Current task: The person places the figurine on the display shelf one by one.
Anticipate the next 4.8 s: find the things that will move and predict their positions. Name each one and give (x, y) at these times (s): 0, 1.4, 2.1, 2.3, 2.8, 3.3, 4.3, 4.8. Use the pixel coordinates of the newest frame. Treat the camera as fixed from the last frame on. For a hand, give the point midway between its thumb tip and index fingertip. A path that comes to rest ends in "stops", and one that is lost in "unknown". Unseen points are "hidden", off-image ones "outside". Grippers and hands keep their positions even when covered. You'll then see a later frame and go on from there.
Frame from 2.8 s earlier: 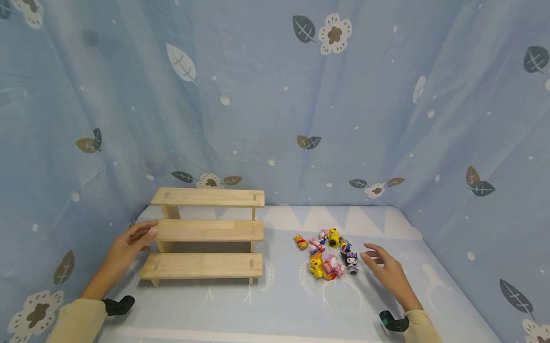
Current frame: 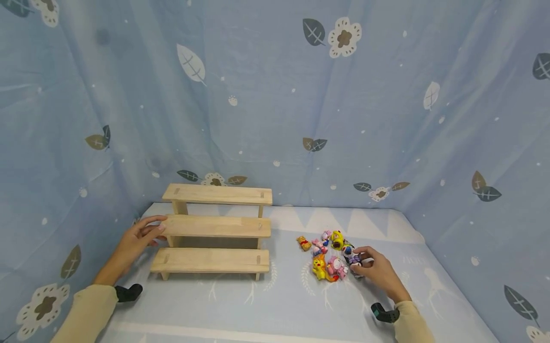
black and purple Kuromi figurine: (354, 262) (349, 239) (328, 227) (322, 224) (304, 219) (286, 213) (246, 204) (224, 195)
right hand: (350, 261) (344, 240) (323, 228) (317, 225) (300, 220) (282, 215) (240, 206) (218, 197)

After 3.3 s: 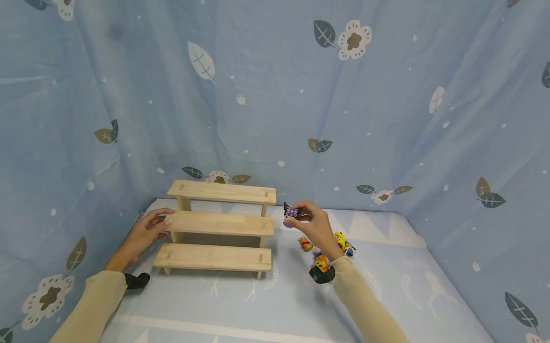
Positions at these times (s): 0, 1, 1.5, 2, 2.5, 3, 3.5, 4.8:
black and purple Kuromi figurine: (290, 213) (250, 203) (229, 193) (209, 185) (199, 182) (193, 181) stops
right hand: (286, 215) (244, 205) (223, 195) (203, 186) (192, 183) (188, 181) (188, 182) (228, 185)

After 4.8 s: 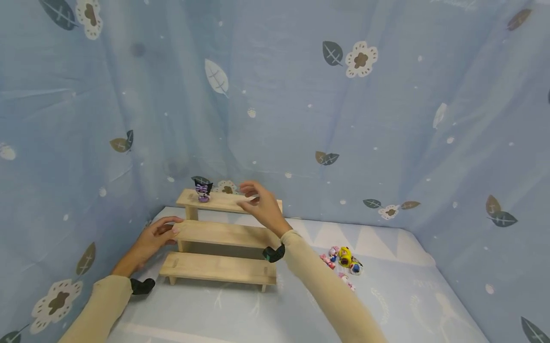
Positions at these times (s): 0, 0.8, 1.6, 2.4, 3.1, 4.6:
pink My Melody figurine: (345, 280) (345, 280) (345, 280) (345, 280) (344, 285) (355, 265)
right hand: (236, 194) (281, 204) (323, 235) (337, 265) (339, 285) (348, 263)

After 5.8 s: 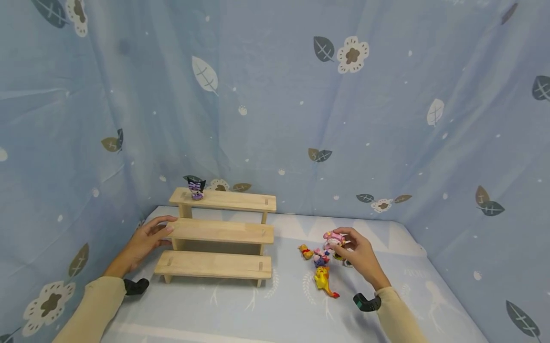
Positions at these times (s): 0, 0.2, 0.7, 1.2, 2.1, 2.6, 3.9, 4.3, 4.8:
pink My Melody figurine: (335, 240) (330, 237) (321, 233) (311, 228) (291, 220) (280, 215) (240, 201) (231, 196) (226, 194)
right hand: (330, 239) (326, 237) (317, 232) (308, 227) (287, 219) (275, 214) (235, 200) (226, 195) (222, 193)

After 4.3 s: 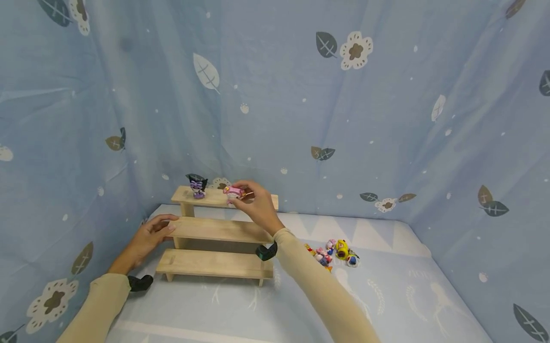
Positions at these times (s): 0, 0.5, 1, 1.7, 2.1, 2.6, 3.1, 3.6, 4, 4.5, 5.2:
yellow Pikachu figurine with orange hood and tail: (327, 270) (327, 270) (327, 270) (327, 270) (327, 270) (327, 270) (327, 270) (327, 270) (327, 270) (327, 270) (321, 284)
right hand: (228, 194) (224, 191) (222, 190) (233, 189) (256, 193) (280, 202) (302, 218) (317, 241) (323, 256) (325, 265) (320, 272)

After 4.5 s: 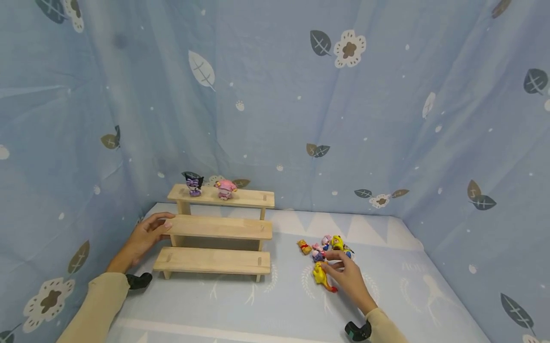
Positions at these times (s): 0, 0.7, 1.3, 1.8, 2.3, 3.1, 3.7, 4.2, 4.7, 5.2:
yellow Pikachu figurine with orange hood and tail: (320, 274) (320, 273) (320, 271) (322, 257) (323, 248) (319, 243) (319, 241) (319, 241) (316, 239) (307, 235)
right hand: (321, 260) (316, 267) (317, 266) (319, 255) (320, 248) (317, 243) (318, 241) (317, 241) (314, 238) (307, 233)

